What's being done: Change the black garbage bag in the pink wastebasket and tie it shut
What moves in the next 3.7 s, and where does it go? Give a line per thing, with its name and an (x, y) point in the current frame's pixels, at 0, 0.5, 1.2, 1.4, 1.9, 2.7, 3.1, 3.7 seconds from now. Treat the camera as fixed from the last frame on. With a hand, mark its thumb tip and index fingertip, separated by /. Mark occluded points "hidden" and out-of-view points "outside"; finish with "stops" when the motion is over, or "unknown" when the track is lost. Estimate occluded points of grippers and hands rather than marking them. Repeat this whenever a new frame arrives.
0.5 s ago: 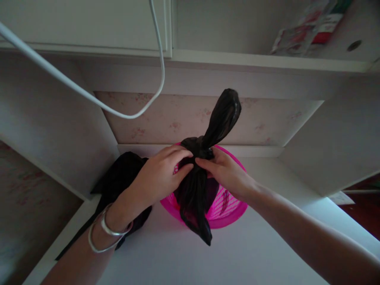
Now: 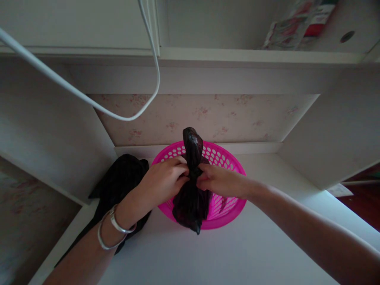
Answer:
black garbage bag with trash: (192, 194) (189, 189) (194, 188) (194, 186) (205, 188) (198, 185) (196, 187) (194, 194)
left hand: (186, 176)/(189, 178) (175, 173)/(184, 175) (184, 180)/(190, 176) (171, 169)/(181, 169) (173, 183)/(182, 172) (163, 197)/(172, 180) (144, 200)/(154, 193) (162, 236)/(173, 237)
right hand: (199, 186)/(194, 185) (205, 172)/(210, 177) (206, 167)/(199, 169) (226, 156)/(219, 157) (229, 174)/(226, 145) (265, 218)/(257, 194) (257, 211)/(243, 206) (251, 214)/(245, 212)

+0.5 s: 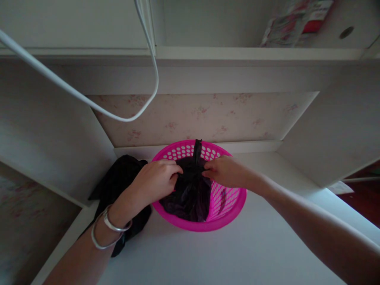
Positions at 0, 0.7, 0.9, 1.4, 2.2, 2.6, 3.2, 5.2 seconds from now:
black garbage bag with trash: (189, 190) (193, 189) (194, 187) (204, 189) (197, 186) (195, 187) (194, 194) (195, 198)
left hand: (174, 174)/(183, 176) (183, 180)/(190, 176) (170, 170)/(180, 170) (171, 185)/(181, 172) (162, 199)/(171, 181) (143, 202)/(153, 194) (162, 237)/(173, 238) unknown
right hand: (205, 172)/(209, 177) (205, 167)/(198, 169) (225, 156)/(218, 156) (229, 174)/(225, 144) (264, 218)/(256, 194) (256, 211)/(242, 207) (251, 214)/(245, 212) (229, 186)/(226, 185)

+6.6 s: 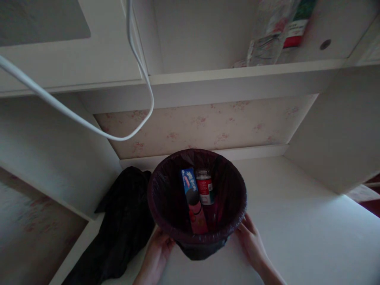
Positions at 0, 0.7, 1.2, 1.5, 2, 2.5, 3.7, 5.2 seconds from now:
black garbage bag with trash: (197, 203) (198, 201) (197, 202) (198, 209) (197, 204) (197, 196) (199, 186) (195, 177)
left hand: (173, 230)/(170, 223) (171, 228)/(171, 220) (139, 228)/(153, 218) (115, 241)/(136, 224) (120, 232)/(141, 209) (113, 243)/(118, 207) (156, 166)/(154, 158) (126, 162)/(125, 150)
right hand: (234, 218)/(232, 207) (227, 227)/(224, 227) (248, 215)/(244, 209) (257, 217)/(257, 210) (265, 204)/(257, 184) (264, 199)/(259, 176) (230, 172)/(227, 167) (279, 142)/(278, 133)

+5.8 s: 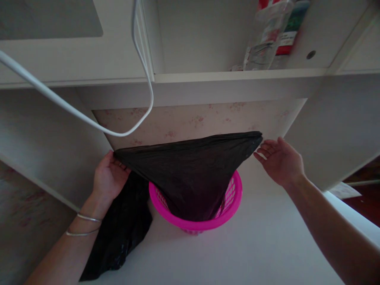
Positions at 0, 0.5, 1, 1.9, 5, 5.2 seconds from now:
black garbage bag with trash: (191, 174) (193, 178) (191, 178) (189, 176) (200, 238) (203, 235)
left hand: (114, 151)/(121, 152) (182, 175)/(179, 153) (187, 154)/(175, 147) (197, 157)/(192, 151) (168, 184)/(166, 180) (152, 180)/(151, 177)
right hand: (275, 138)/(265, 143) (207, 154)/(204, 152) (204, 189)/(195, 136) (188, 204)/(173, 170) (210, 215)/(204, 207) (227, 209)/(217, 200)

